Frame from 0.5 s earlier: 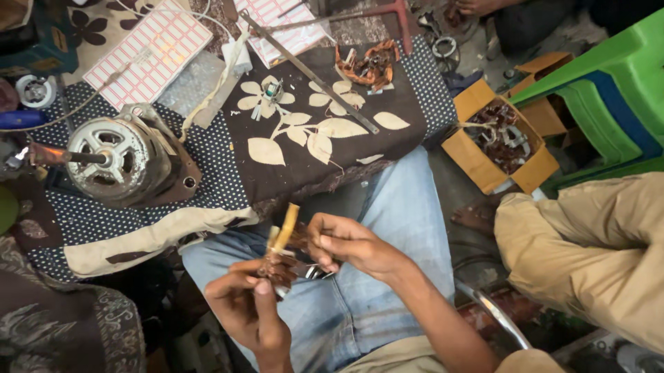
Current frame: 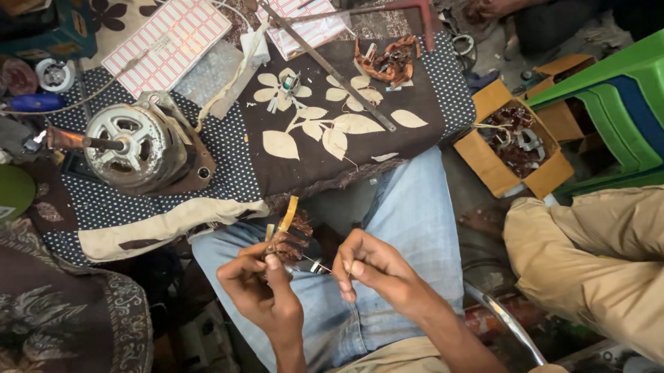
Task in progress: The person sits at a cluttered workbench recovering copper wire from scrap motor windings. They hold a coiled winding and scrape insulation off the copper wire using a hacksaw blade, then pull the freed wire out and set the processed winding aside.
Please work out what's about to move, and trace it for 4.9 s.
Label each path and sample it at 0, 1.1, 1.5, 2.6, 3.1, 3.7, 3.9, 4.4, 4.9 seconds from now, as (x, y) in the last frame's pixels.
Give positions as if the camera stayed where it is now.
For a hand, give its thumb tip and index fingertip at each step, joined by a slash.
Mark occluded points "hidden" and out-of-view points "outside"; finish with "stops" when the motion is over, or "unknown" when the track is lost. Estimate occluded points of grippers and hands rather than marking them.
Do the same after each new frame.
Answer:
copper wire winding with yellow sleeve: (287, 240) (307, 248) (306, 237) (303, 258) (318, 158) (328, 110) (324, 108) (319, 114) (321, 116)
left hand: (275, 256)/(257, 264) (307, 253)/(294, 257) (299, 242)/(282, 243) (274, 264)/(259, 247) (283, 143)/(280, 126) (302, 81)/(306, 78) (297, 81)/(302, 76) (289, 87)/(297, 78) (293, 85)/(295, 75)
right hand: (352, 263)/(349, 265) (342, 261)/(341, 260) (367, 230)/(366, 224) (341, 238)/(343, 235) (347, 143)/(346, 141) (362, 106)/(361, 105) (360, 109)/(364, 112) (348, 118)/(348, 118) (363, 101)/(361, 92)

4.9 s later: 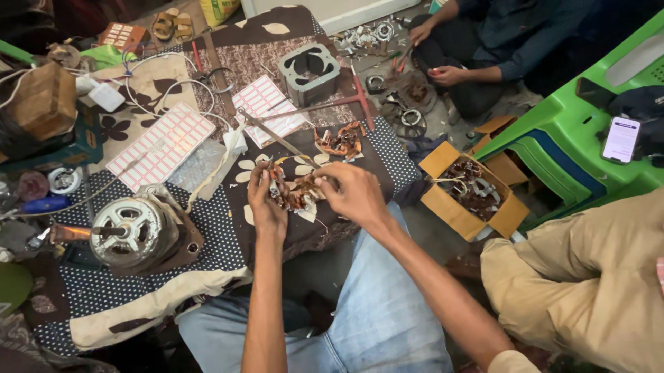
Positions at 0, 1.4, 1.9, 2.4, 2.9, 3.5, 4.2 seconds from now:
copper wire winding with yellow sleeve: (293, 191) (281, 255) (295, 259) (275, 270) (333, 288) (256, 280) (203, 305)
left hand: (267, 169)/(269, 161) (248, 242)/(244, 232) (293, 267)/(281, 247) (262, 288)/(272, 266) (322, 300)/(323, 292) (247, 300)/(249, 288) (188, 313)/(208, 303)
right hand: (325, 174)/(323, 168) (294, 239)/(298, 242) (330, 224)/(334, 238) (323, 263)/(334, 270) (339, 209)/(338, 225) (302, 311)/(315, 323) (291, 349)/(301, 365)

